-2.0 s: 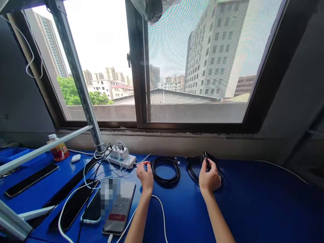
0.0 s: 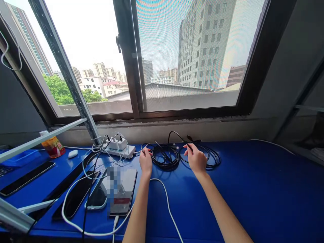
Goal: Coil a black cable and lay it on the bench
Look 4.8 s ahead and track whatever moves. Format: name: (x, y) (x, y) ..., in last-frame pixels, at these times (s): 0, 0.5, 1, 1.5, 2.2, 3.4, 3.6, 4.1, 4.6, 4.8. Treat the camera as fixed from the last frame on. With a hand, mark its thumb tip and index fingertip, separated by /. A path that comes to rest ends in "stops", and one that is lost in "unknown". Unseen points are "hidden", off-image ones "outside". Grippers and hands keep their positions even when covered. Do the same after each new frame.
black HDMI cable: (170, 140) (180, 140) (179, 137) (186, 146) (186, 141) (189, 152) (194, 155) (194, 146) (186, 143) (187, 144)
left hand: (146, 146)/(149, 151) (149, 144)/(152, 151) (146, 142)/(148, 150) (168, 146)/(164, 148) (168, 147)/(165, 153) (171, 146)/(166, 148) (172, 146)/(168, 148) (163, 144)/(161, 145) (158, 143)/(158, 144) (158, 143)/(159, 143)
right hand: (186, 145)/(184, 148) (196, 99)/(194, 97) (193, 112)/(186, 108) (205, 168)/(213, 151) (217, 138)/(217, 147) (183, 164)/(177, 159) (193, 164)/(190, 162) (196, 165)/(189, 162) (201, 159)/(193, 160) (203, 161)/(197, 163)

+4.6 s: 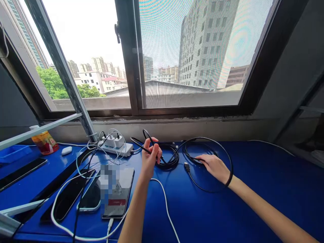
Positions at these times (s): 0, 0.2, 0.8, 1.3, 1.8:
black HDMI cable: (188, 143) (189, 144) (189, 152) (180, 166) (181, 171)
left hand: (158, 142)/(158, 143) (158, 142)/(158, 142) (174, 154)/(172, 155) (167, 201)/(171, 203) (172, 202)/(169, 211)
right hand: (201, 159)/(193, 160) (203, 161)/(196, 163) (234, 189)/(210, 187) (227, 191)/(216, 185) (229, 183)/(219, 191)

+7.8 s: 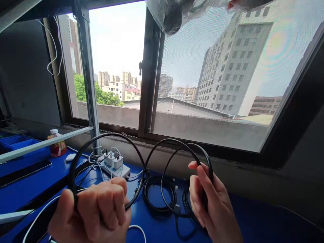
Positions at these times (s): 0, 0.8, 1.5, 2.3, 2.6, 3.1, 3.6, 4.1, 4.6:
black HDMI cable: (151, 154) (181, 147) (167, 169) (181, 162) (185, 165) (187, 176) (181, 179) (182, 170) (203, 162)
left hand: (81, 174)/(97, 232) (167, 154)/(163, 171) (157, 143)/(159, 160) (159, 143)/(157, 166) (171, 160)/(162, 148) (176, 157)/(171, 143) (166, 147)/(156, 171) (168, 150)/(156, 164) (176, 149)/(171, 167)
right hand: (196, 166)/(175, 168) (195, 161)/(186, 158) (166, 175)/(167, 163) (184, 169)/(190, 152) (188, 167)/(195, 153) (185, 175)/(187, 168) (184, 173)/(198, 157) (190, 158)/(192, 158) (209, 160)/(219, 164)

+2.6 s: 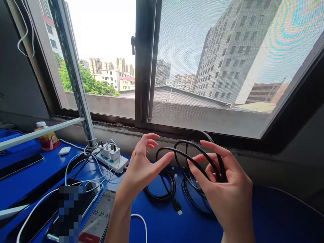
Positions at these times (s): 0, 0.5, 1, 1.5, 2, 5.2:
black HDMI cable: (187, 157) (190, 169) (183, 174) (184, 162) (209, 153) (192, 152)
left hand: (171, 152)/(160, 139) (177, 148)/(170, 133) (165, 138)/(153, 165) (167, 141)/(153, 157) (176, 139)/(171, 159) (171, 138)/(173, 143)
right hand: (190, 159)/(199, 143) (188, 169)/(190, 161) (187, 167)/(203, 148) (194, 149)/(195, 149) (216, 151)/(228, 156) unknown

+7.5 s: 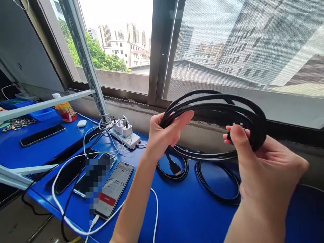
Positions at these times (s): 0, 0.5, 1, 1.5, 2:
black HDMI cable: (213, 125) (219, 139) (199, 140) (189, 148) (172, 158)
left hand: (204, 111)/(172, 136) (200, 108)/(169, 138) (196, 114)/(180, 126) (185, 134)/(177, 137) (160, 153)/(161, 151)
right hand: (227, 127)/(223, 137) (254, 128)/(240, 171) (219, 135)/(218, 124) (199, 134)/(198, 127) (183, 155)/(181, 149)

